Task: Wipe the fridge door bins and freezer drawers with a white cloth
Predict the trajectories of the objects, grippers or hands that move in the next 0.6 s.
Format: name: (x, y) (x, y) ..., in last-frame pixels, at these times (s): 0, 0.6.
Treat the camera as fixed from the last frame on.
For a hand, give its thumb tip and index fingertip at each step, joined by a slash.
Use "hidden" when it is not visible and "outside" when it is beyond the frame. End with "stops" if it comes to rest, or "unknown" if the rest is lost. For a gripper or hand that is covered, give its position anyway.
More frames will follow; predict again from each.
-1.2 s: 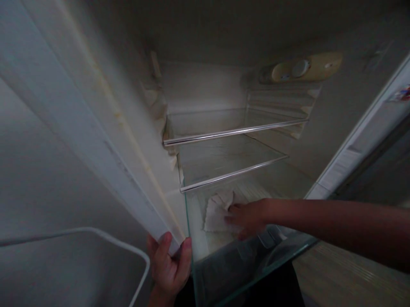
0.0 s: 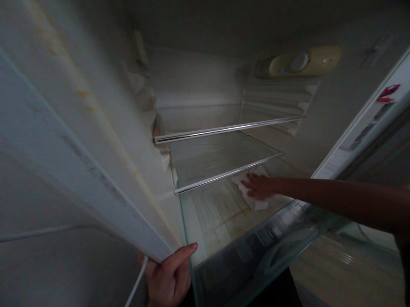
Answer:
white cloth: (254, 188) (215, 223)
right hand: (248, 194)/(244, 181) (206, 236)/(194, 217)

